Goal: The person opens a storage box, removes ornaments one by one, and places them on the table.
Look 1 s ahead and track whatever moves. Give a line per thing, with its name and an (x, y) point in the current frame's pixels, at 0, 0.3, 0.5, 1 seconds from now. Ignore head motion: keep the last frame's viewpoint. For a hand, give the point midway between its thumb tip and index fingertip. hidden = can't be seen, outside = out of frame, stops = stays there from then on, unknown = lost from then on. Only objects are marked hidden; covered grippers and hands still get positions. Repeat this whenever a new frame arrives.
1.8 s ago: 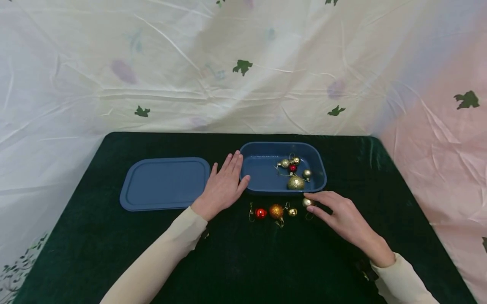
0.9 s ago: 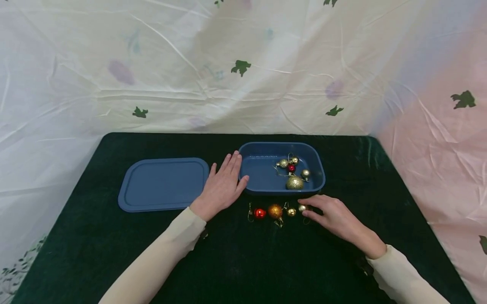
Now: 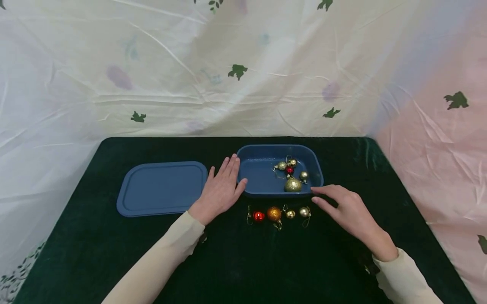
right hand: (313, 195) (316, 182) (311, 178) (298, 172)

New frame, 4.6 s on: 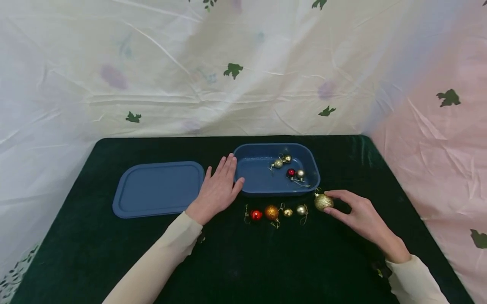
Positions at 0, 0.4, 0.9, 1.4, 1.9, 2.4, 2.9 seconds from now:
right hand: (326, 202) (323, 204) (328, 192) (319, 171) (312, 170) stops

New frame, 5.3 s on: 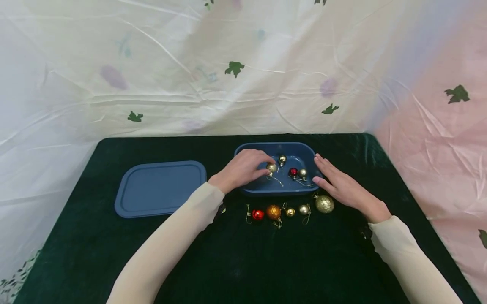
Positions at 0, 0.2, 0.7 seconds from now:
small gold glitter ornament: (272, 168) (267, 167) (257, 175)
left hand: (273, 169) (269, 169) (258, 177)

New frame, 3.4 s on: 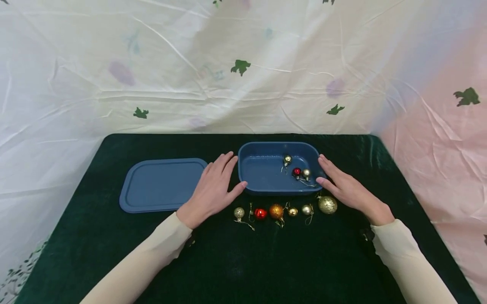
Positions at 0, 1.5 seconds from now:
left hand: (242, 169) (251, 161)

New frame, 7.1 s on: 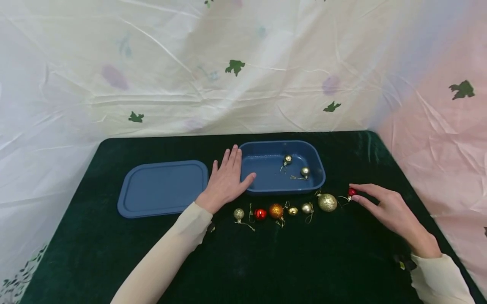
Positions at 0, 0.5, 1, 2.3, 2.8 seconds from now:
small dark red ornament: (352, 193) (344, 199) stops
right hand: (353, 192) (346, 199) (344, 200) (317, 165) (296, 159)

